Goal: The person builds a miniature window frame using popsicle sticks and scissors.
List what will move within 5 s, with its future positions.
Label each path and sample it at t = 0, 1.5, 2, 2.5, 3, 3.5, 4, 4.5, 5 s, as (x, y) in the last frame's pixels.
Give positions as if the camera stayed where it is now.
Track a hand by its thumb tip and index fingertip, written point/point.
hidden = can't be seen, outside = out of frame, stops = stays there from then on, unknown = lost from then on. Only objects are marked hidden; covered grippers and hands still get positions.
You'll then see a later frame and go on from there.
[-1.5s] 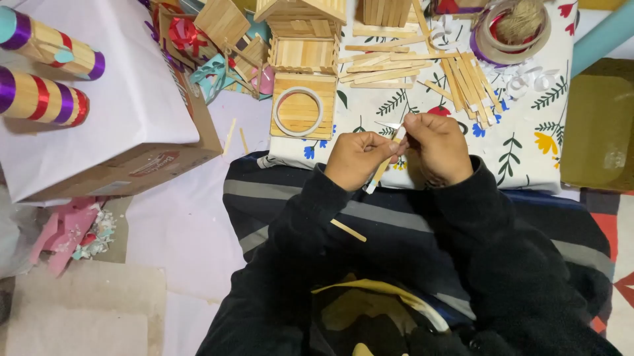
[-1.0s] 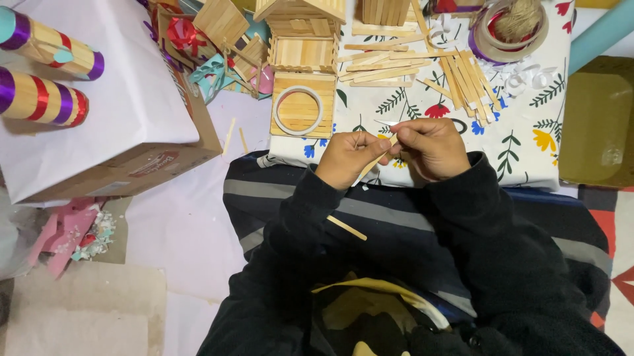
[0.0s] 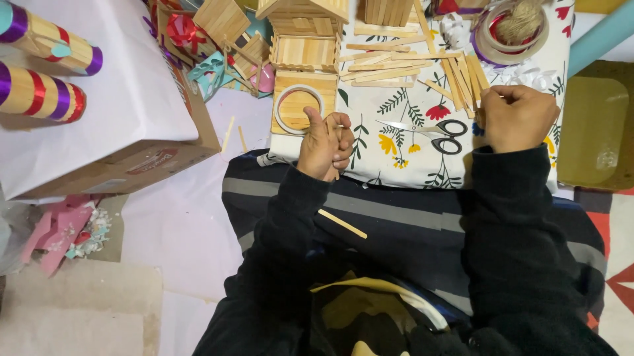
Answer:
white tape roll: (299, 110) (303, 104) (310, 101) (350, 93) (370, 97) (379, 129) (379, 130) (373, 124) (374, 130)
black-handled scissors: (426, 132) (426, 128) (429, 126) (432, 120) (444, 100) (458, 99) (469, 95) (400, 134) (396, 133)
popsicle stick with taped ends: hidden hidden hidden (376, 124) (371, 115) (381, 140) (384, 143) (356, 130) (361, 136)
left hand: (303, 109)/(346, 125) (323, 128)/(318, 108) (317, 122)/(317, 100) (364, 114)/(369, 100) (378, 117)/(381, 107) (398, 132)/(399, 123) (399, 135)/(398, 124) (374, 116)/(367, 105) (381, 122)/(374, 111)
right hand: (492, 92)/(496, 93) (461, 150)/(460, 134) (459, 148)/(454, 113) (470, 137)/(459, 112) (439, 129)/(453, 85) (413, 128)/(435, 105) (423, 125)/(442, 102) (393, 169)/(400, 136) (391, 168)/(394, 144)

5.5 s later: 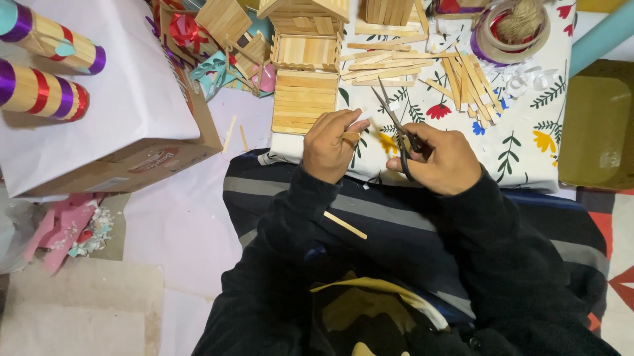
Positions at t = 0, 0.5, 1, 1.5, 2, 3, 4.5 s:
white tape roll: (369, 127) (368, 137) (368, 138) (306, 98) stops
black-handled scissors: (397, 129) (384, 136) (383, 135) (409, 134) (411, 136) (379, 123) (379, 123)
popsicle stick with taped ends: (350, 136) (352, 132) (351, 133) (330, 121) (337, 131) (358, 129) (380, 128)
left hand: (368, 121)/(360, 112) (367, 115)/(360, 106) (368, 117)/(359, 105) (321, 99)/(325, 84) (326, 111)/(338, 92) (366, 124)/(382, 108) (376, 122)/(385, 111)
right hand: (390, 162)/(401, 136) (383, 169)/(390, 150) (387, 167)/(392, 148) (437, 149)/(442, 139) (438, 147)/(435, 142) (398, 119)/(398, 120) (396, 114)/(394, 118)

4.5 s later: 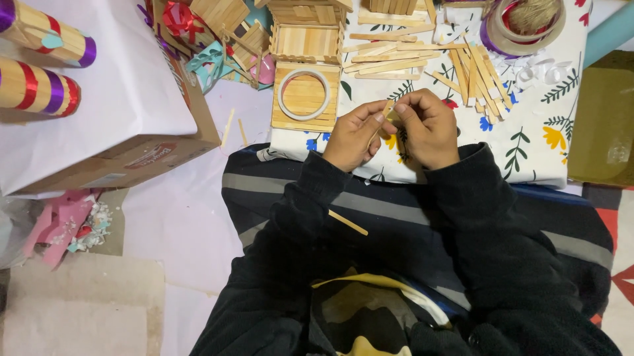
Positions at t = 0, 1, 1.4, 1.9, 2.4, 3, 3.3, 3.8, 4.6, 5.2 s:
popsicle stick with taped ends: (381, 122) (387, 123) (394, 119) (332, 109) (351, 132) (366, 137) (373, 132) (377, 127) (380, 131) (401, 122)
left hand: (378, 116)/(387, 103) (383, 121)/(395, 115) (382, 124)/(377, 118) (321, 96)/(316, 105) (342, 111)/(342, 107) (370, 122)/(366, 110) (380, 125)/(376, 117) (378, 128)/(378, 118) (379, 132)/(384, 126) (378, 122)/(371, 113)
right hand: (398, 107)/(396, 111) (396, 112)/(409, 92) (418, 106)/(417, 111) (388, 119)/(390, 107) (392, 125)/(397, 109) (398, 102)/(400, 103) (397, 112)/(392, 115) (387, 117)/(388, 123) (388, 124)/(394, 116) (432, 95)/(429, 116)

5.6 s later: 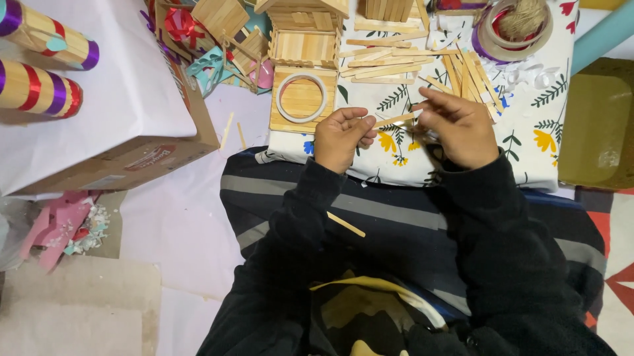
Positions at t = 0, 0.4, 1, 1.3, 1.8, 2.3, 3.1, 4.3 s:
popsicle stick with taped ends: (392, 121) (392, 115) (396, 118) (398, 115) (395, 124) (495, 69) (482, 68) hidden
left hand: (371, 119)/(364, 113) (364, 122)/(363, 108) (369, 126)/(366, 115) (368, 122)/(365, 113) (364, 116)/(364, 110) (369, 117)/(365, 107) (365, 97)/(376, 88) (374, 44)/(380, 30)
right hand: (420, 121)/(422, 91) (421, 121)/(421, 110) (430, 121)/(433, 108) (429, 125)/(432, 100) (428, 133)/(423, 125) (513, 99)/(510, 94) (425, 133)/(425, 123) (420, 138)/(425, 130)

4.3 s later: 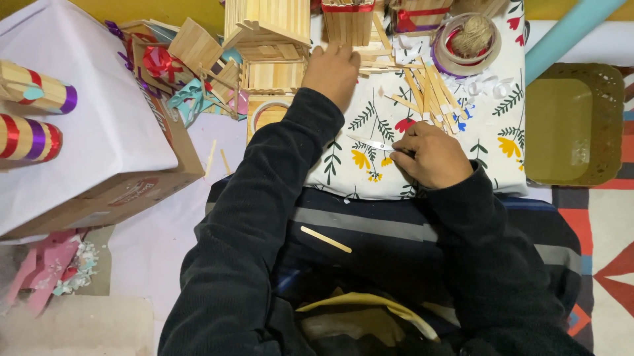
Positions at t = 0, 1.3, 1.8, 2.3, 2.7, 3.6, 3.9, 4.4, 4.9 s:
plain popsicle stick: (381, 35) (381, 35) (381, 35) (381, 35) (378, 27) (383, 36) (381, 55) (378, 88) (374, 126)
left hand: (344, 72)/(349, 58) (355, 65)/(360, 58) (363, 69)/(373, 57) (382, 53)/(386, 40) (382, 60)/(382, 53) (379, 58)/(379, 51) (375, 75)/(382, 56) (407, 59)/(411, 52) (364, 126)/(374, 121)
right hand: (395, 158)/(399, 149) (398, 159)/(401, 150) (397, 159)/(400, 150) (396, 159)/(399, 151) (395, 160)/(398, 152) (398, 160)/(400, 151) (397, 161)/(400, 152) (415, 136)/(416, 126) (418, 122)/(416, 110)

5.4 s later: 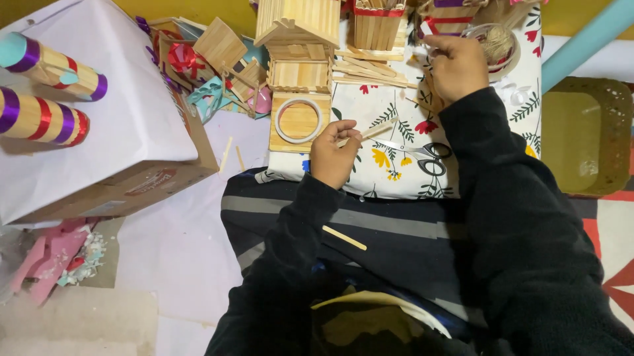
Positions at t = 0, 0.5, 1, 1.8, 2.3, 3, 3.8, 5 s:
plain popsicle stick: (366, 134) (375, 148) (376, 149) (375, 149) (375, 150) (360, 121) hidden (363, 62)
plain popsicle stick: hidden hidden (387, 62) (377, 67) (399, 63) (403, 54) (410, 66) (419, 67)
left hand: (356, 140)/(355, 126) (363, 148)/(363, 142) (368, 147)/(361, 145) (372, 157)/(367, 151) (371, 156)/(366, 151) (360, 135)/(360, 133) (348, 70)/(353, 69) (359, 83)/(360, 70)
right hand: (446, 63)/(427, 39) (407, 72)/(408, 66) (411, 75)/(412, 76) (403, 82)/(408, 79) (424, 73)/(434, 64) (425, 60)/(422, 58) (423, 89)/(426, 81) (421, 89)/(420, 93)

